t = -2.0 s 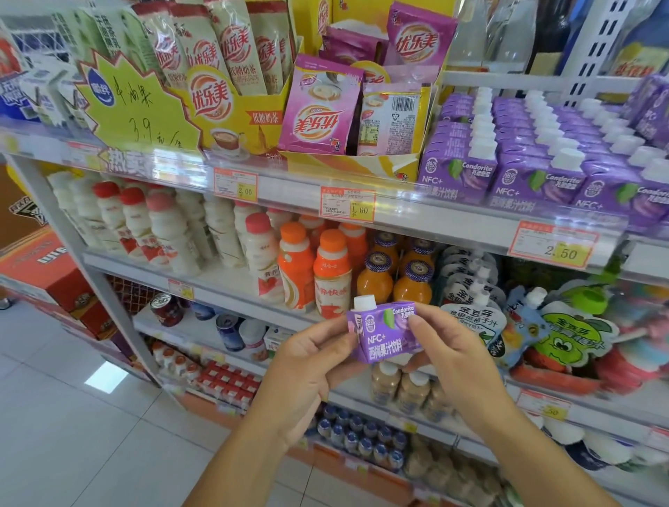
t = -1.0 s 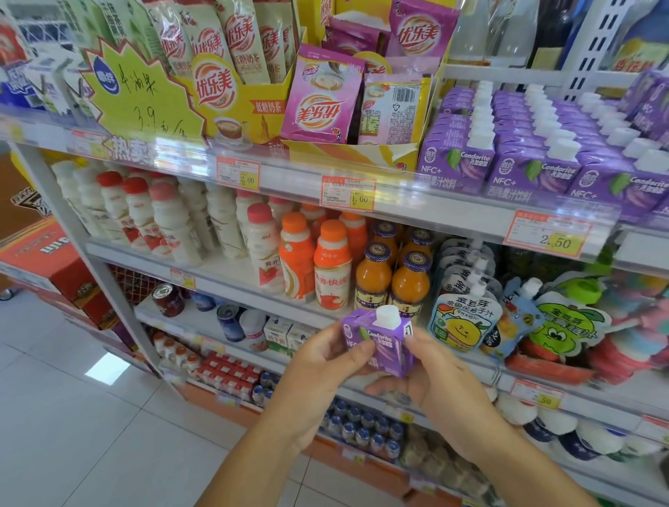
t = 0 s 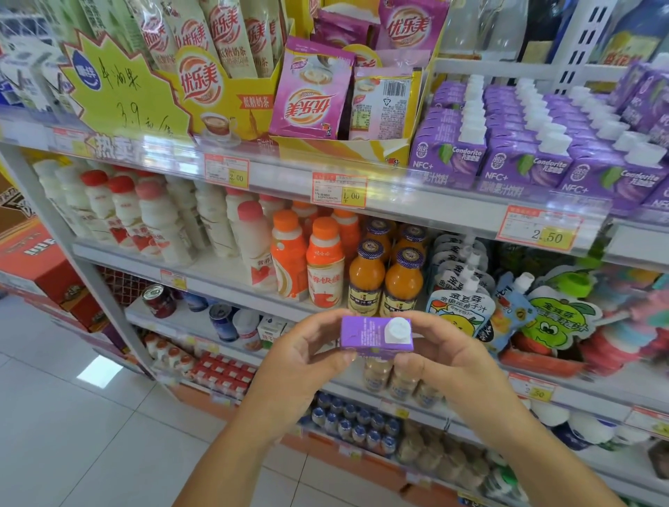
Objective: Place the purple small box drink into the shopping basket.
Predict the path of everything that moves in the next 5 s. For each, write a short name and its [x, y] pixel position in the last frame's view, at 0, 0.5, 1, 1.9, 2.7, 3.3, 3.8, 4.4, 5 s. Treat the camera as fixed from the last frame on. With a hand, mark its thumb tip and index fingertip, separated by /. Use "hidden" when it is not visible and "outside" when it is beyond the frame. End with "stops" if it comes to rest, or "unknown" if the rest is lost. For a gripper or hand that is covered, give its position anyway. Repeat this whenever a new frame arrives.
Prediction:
small purple juice carton with white cap: [376, 337] [402, 299] [498, 74] [453, 107] stops
small purple juice carton with white cap: hidden hidden hidden [456, 96] [470, 70] [396, 267] [347, 309] [352, 307] [356, 315]
left hand: [352, 356]/[355, 318] [380, 298]/[384, 264] [447, 127]/[435, 86] [427, 147]/[433, 127] [428, 147]/[432, 129] [371, 262]/[381, 249] [322, 308]/[334, 290] [313, 308]/[339, 307] [338, 322]/[339, 297]
right hand: [399, 360]/[390, 319] [438, 296]/[419, 273] [541, 41]/[527, 42] [472, 94]/[469, 99] [491, 40]/[486, 44] [416, 238]/[403, 229] [367, 311]/[375, 299] [333, 337]/[362, 277] [371, 322]/[365, 293]

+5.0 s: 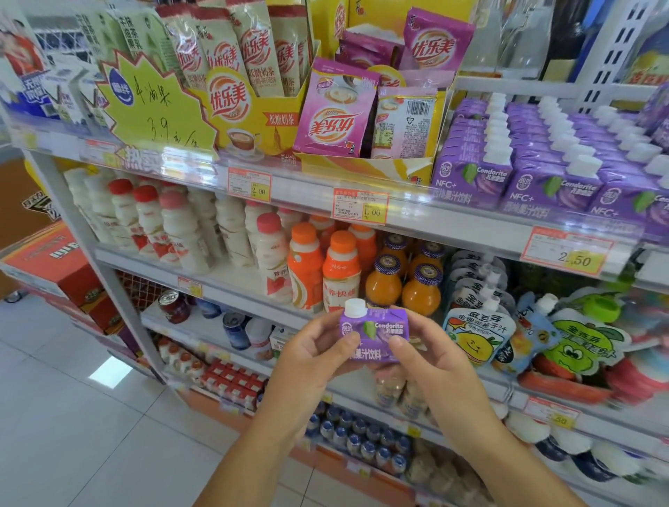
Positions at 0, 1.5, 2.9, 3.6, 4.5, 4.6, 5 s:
small purple juice carton with white cap: [374, 333] [386, 353] [530, 61] [485, 98] [476, 119] stops
small purple juice carton with white cap: hidden hidden hidden hidden [481, 107] [481, 107] [517, 40]
left hand: [356, 340]/[358, 314] [368, 373]/[366, 333] [476, 154]/[467, 141] [457, 163]/[461, 145] [454, 156]/[458, 143] [454, 158]/[457, 145] [453, 161]/[456, 141]
right hand: [391, 342]/[384, 311] [397, 377]/[395, 336] [560, 34]/[557, 26] [499, 81]/[498, 78] [500, 102]/[491, 102] [498, 103]/[491, 102] [546, 8]/[543, 22]

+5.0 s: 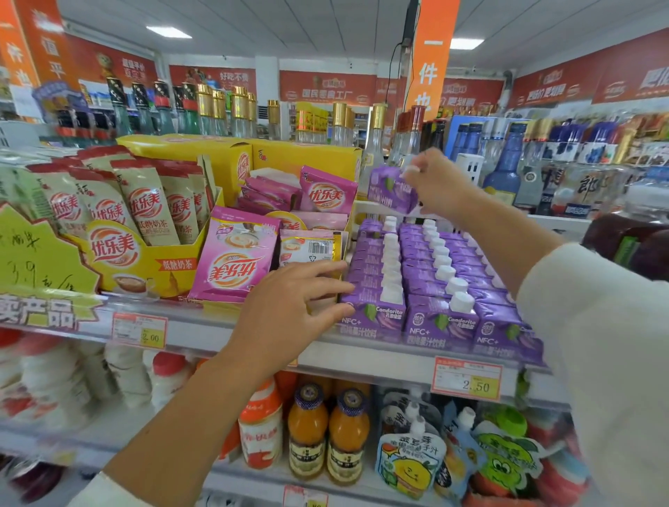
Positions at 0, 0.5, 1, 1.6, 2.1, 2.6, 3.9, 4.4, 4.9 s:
small purple juice carton with white cap: [393, 189] [327, 453] outside outside outside outside outside [323, 495] [390, 214]
left hand: [354, 303]/[355, 281] [305, 465]/[317, 429] outside outside outside outside outside [309, 504]/[295, 445] [328, 301]/[331, 288]
right hand: [409, 171]/[410, 177] [355, 445]/[345, 406] outside/[305, 506] outside/[297, 481] outside outside outside outside/[338, 468] [411, 200]/[405, 194]

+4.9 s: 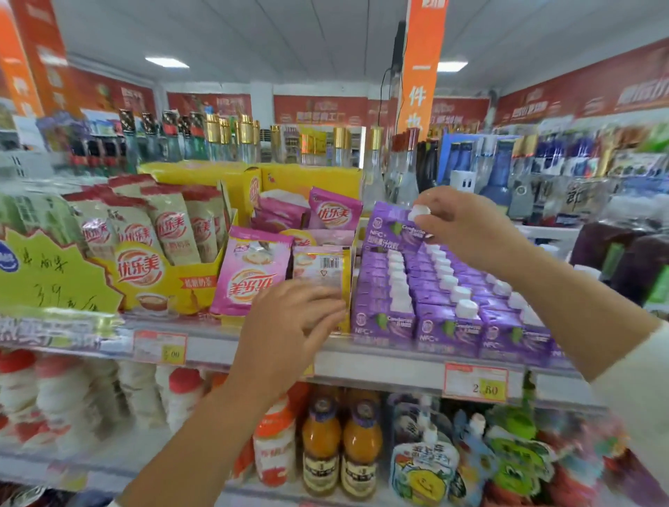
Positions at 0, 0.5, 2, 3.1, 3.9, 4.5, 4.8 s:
small purple juice carton with white cap: [396, 228] [387, 235] [380, 248] hidden hidden hidden hidden
small purple juice carton with white cap: hidden hidden [384, 221] [327, 480] outside outside outside
left hand: [343, 310]/[344, 298] [342, 326]/[341, 302] [325, 318]/[324, 308] [295, 491]/[310, 461] outside/[332, 481] outside/[323, 502] outside
right hand: [414, 214]/[409, 209] [397, 221]/[396, 216] [394, 204]/[390, 207] [349, 492]/[359, 470] outside/[322, 491] outside/[367, 473] outside/[367, 465]

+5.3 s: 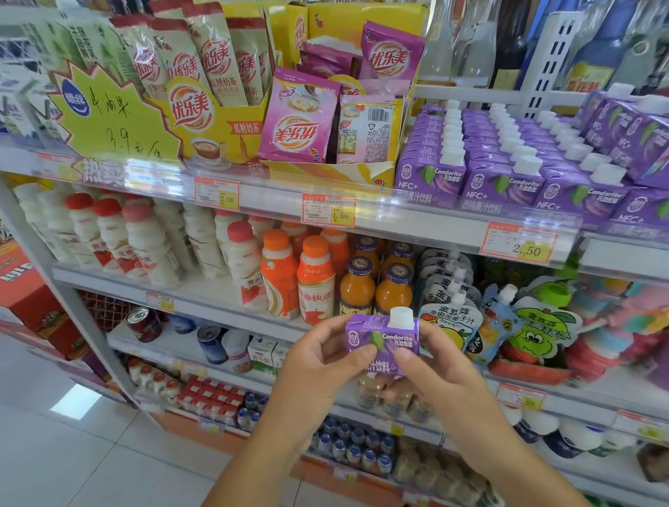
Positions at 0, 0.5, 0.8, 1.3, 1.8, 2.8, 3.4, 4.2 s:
small purple juice carton with white cap: [382, 343] [383, 339] [393, 325] [442, 131] [455, 77] [438, 99] [437, 117] hidden
small purple juice carton with white cap: hidden hidden hidden hidden hidden hidden [438, 108] [468, 22]
left hand: [374, 355]/[370, 323] [369, 361]/[366, 324] [383, 328]/[381, 293] [428, 150]/[421, 95] [383, 164]/[378, 158] [384, 169]/[382, 159] [386, 169]/[383, 157] [370, 117]/[367, 89]
right hand: [393, 343]/[382, 325] [398, 363]/[395, 323] [430, 321]/[409, 301] [474, 109]/[463, 102] [474, 52]/[472, 52] [450, 87]/[449, 84] [455, 103]/[453, 105] outside

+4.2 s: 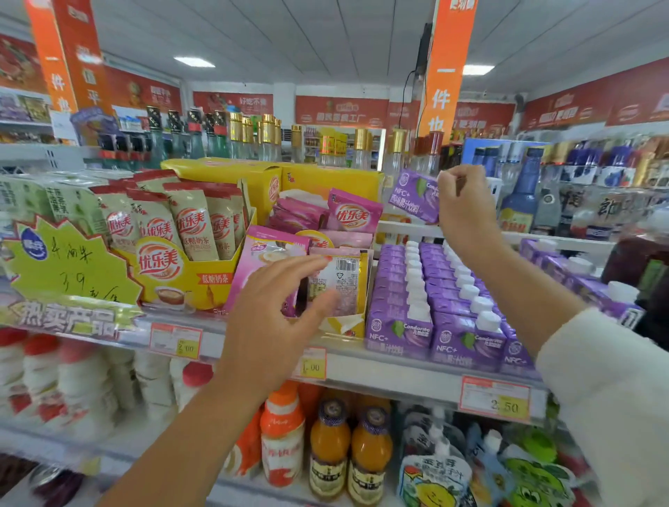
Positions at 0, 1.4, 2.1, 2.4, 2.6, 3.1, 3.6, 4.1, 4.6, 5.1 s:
small purple juice carton with white cap: [416, 195] outside outside outside outside outside outside [335, 486] [418, 276] [401, 220]
left hand: [337, 290]/[334, 258] outside/[307, 475] outside/[282, 496] outside outside outside/[284, 505] outside/[286, 496] [306, 505]/[305, 439] [391, 319]/[380, 272] [362, 311]/[352, 284]
right hand: [449, 173]/[446, 179] outside/[316, 500] outside/[322, 484] outside/[320, 488] outside/[308, 473] outside outside/[341, 489] [377, 481]/[362, 443] [439, 253]/[433, 257] [413, 203]/[418, 215]

